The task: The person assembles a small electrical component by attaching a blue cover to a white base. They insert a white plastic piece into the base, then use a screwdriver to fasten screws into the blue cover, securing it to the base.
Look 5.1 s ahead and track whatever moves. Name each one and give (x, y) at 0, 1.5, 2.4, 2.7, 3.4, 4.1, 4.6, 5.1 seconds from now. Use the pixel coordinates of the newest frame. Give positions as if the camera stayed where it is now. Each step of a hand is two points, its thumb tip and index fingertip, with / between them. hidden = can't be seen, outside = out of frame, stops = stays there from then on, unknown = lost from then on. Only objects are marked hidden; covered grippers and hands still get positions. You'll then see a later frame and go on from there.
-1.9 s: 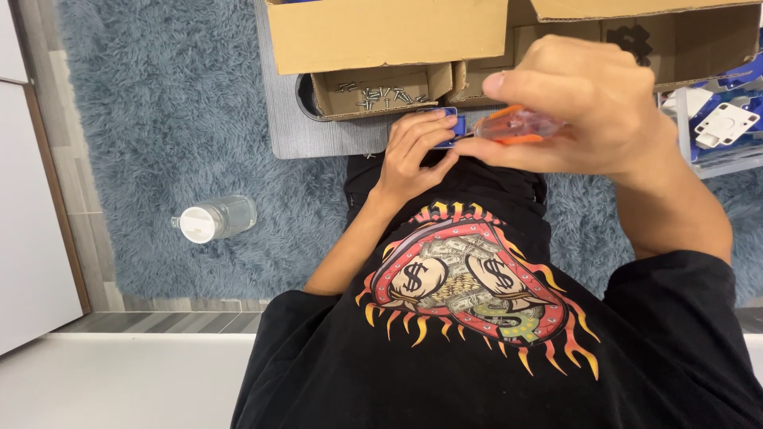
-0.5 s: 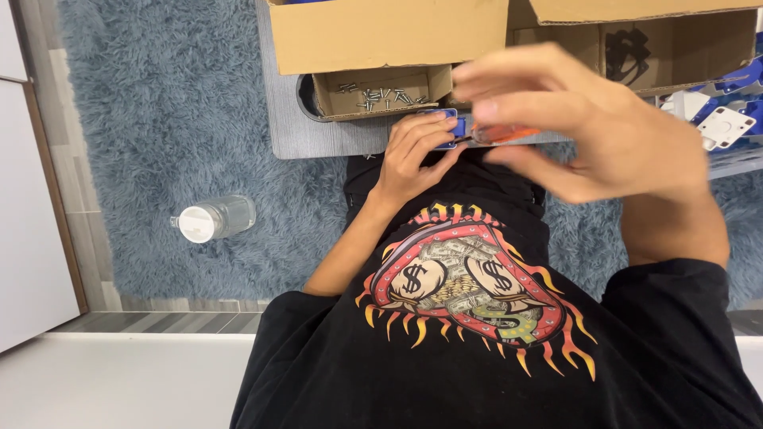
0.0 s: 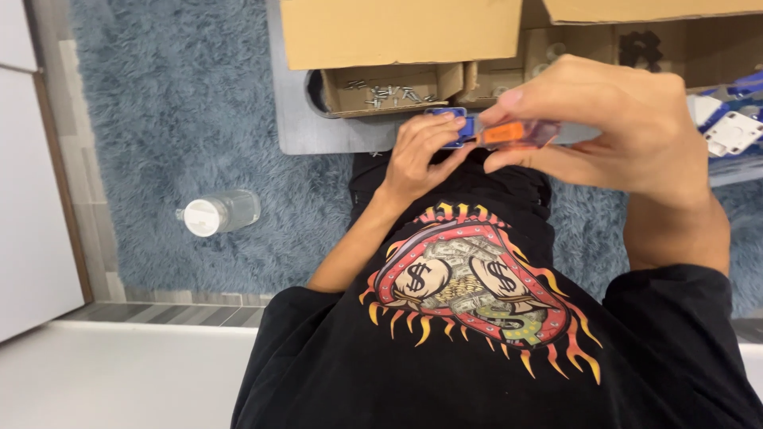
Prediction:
orange-handled screwdriver: (505, 132) (441, 88) (557, 107) (561, 107) (572, 105) (583, 116) (592, 119) (563, 48)
small metal screw: hidden hidden (379, 91) (385, 95) (393, 89) (400, 104) (430, 110) (469, 117)
left hand: (472, 144)/(457, 134) (467, 174)/(459, 166) (384, 109)/(370, 94) (394, 95)/(389, 79) (388, 88)/(395, 68) (392, 95)/(402, 82) (461, 144)/(460, 131) (471, 155)/(446, 105)
right hand: (488, 169)/(501, 104) (448, 85)/(485, 59) (611, 107)/(668, 93) (616, 107)/(671, 95) (632, 108)/(696, 92) (625, 128)/(720, 92) (569, 143)/(584, 92) (541, 55)/outside

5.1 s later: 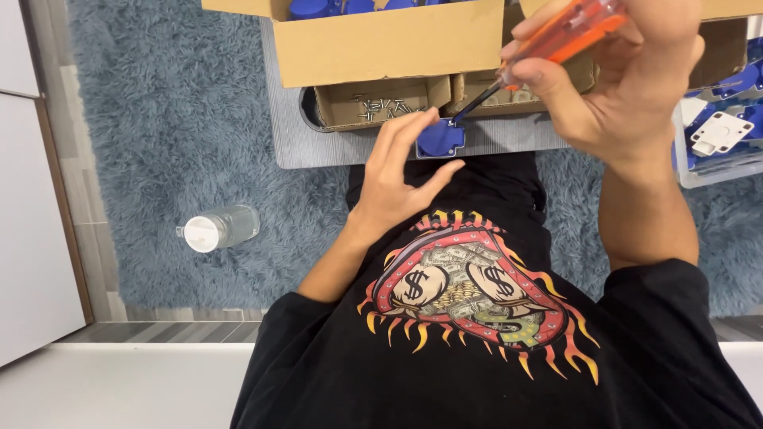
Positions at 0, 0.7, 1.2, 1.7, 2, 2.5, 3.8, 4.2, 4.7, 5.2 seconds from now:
orange-handled screwdriver: (536, 54) (509, 53) (492, 51) (495, 45) (489, 48) (493, 46) (491, 48) (485, 57) (486, 56) (494, 62)
left hand: (460, 160)/(432, 113) (462, 163)/(442, 148) (457, 153)/(437, 142) stops
right hand: (518, 61)/outside (483, 70)/outside (454, 68)/(509, 18) (502, 67)/(485, 33) (478, 89)/(470, 29) (426, 91)/(520, 48) (488, 80)/(449, 3) (471, 97)/(451, 20) (422, 103)/(458, 5) (495, 98)/(465, 26)

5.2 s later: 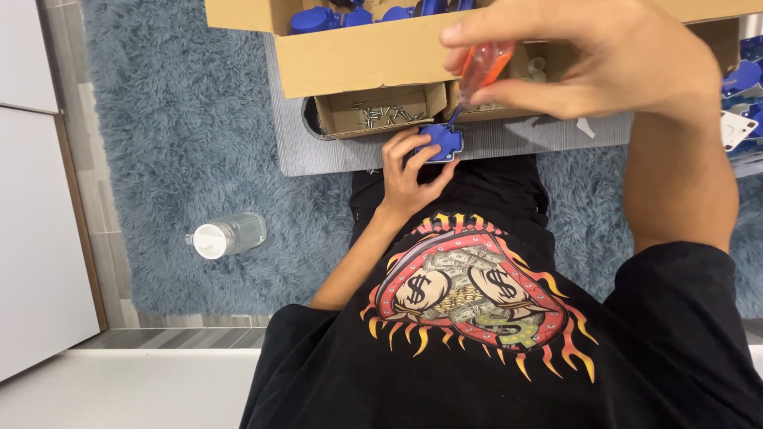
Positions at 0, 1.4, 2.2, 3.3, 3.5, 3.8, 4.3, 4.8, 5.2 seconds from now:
orange-handled screwdriver: (479, 69) (475, 72) (478, 70) (466, 75) (467, 79) (472, 85) (517, 93) (442, 99) (421, 99)
right hand: (483, 103)/(449, 37) (440, 97)/(451, 21) (464, 106)/(447, 29) (459, 113)/(440, 39) (457, 121)/(450, 35) (438, 128)/(474, 40) (492, 102)/(581, 32) (448, 108)/(493, 73) (427, 105)/(457, 77)

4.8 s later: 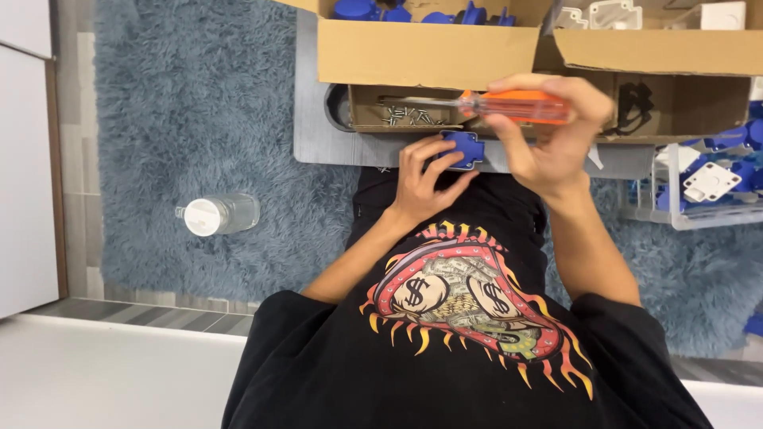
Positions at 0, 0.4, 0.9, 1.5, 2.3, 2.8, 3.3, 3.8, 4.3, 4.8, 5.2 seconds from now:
orange-handled screwdriver: (491, 105) (463, 103) (536, 122) (568, 135) (575, 171) (576, 177) (599, 181) (584, 190) (578, 191) (583, 190) (609, 173)
socket with blue cover and white base: (461, 150) (461, 148) (458, 151) (458, 151) (458, 151) (458, 151) (458, 151) (458, 153) (458, 155) (454, 164) (460, 162)
small metal screw: hidden hidden (398, 99) (420, 103) (436, 165) (436, 176) (467, 231) (478, 234) (475, 235) (471, 231) (485, 200)
left hand: (475, 169)/(459, 154) (469, 172)/(456, 162) (411, 165)/(404, 151) (411, 167)/(412, 149) (431, 169)/(434, 157) (434, 179)/(431, 172) (459, 214)/(456, 192) (454, 178)/(451, 143) (445, 176)/(451, 147) (463, 184)/(459, 152) (465, 182)/(462, 151)
right hand: (493, 115)/(549, 87) (466, 110)/(505, 87) (569, 129)/(619, 124) (612, 135)/(653, 132) (617, 173)/(654, 159) (609, 175)/(649, 160) (634, 172)/(694, 136) (607, 181)/(666, 139) (604, 183)/(662, 142) (608, 183)/(674, 139) (620, 174)/(714, 126)

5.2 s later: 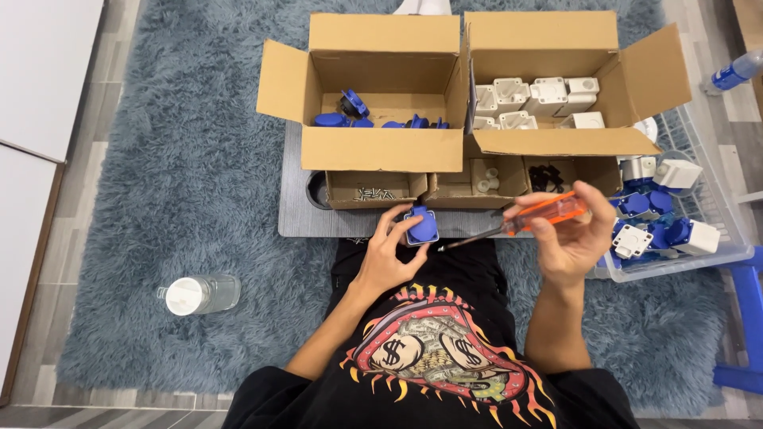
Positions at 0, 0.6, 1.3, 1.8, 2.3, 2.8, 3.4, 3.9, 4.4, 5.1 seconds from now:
orange-handled screwdriver: (525, 220) (523, 200) (488, 198) (484, 182) (481, 181) (481, 185) (483, 191) (475, 191) (486, 189) (476, 193)
small metal screw: (440, 249) (435, 219) stops
right hand: (533, 221)/(578, 182) (546, 199)/(603, 169) (496, 203)/(530, 167) (459, 183)/(510, 149) (480, 198)/(487, 151) (466, 198)/(490, 166) (472, 215)/(492, 161) (474, 207)/(479, 158) (448, 185)/(498, 157) (477, 207)/(476, 158)

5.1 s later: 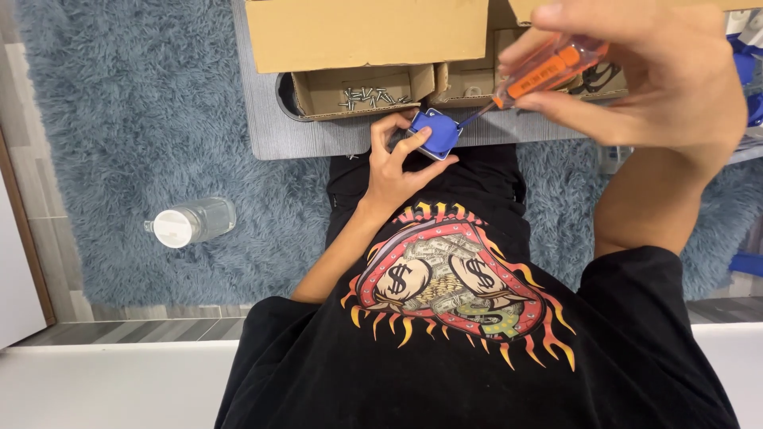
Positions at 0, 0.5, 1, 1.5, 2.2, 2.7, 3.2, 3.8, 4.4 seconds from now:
orange-handled screwdriver: (527, 83) (531, 79) (524, 106) (522, 91) (523, 93) (530, 81) (530, 82) (517, 98) (535, 85)
right hand: (524, 104)/(539, 16) (464, 104)/(534, 20) (536, 110)/(519, 74) (489, 113)/(523, 39) (531, 104)/(525, 31) (473, 88)/(536, 39) (453, 92)/(547, 20) (499, 126)/(522, 52) (454, 105)/(550, 18)

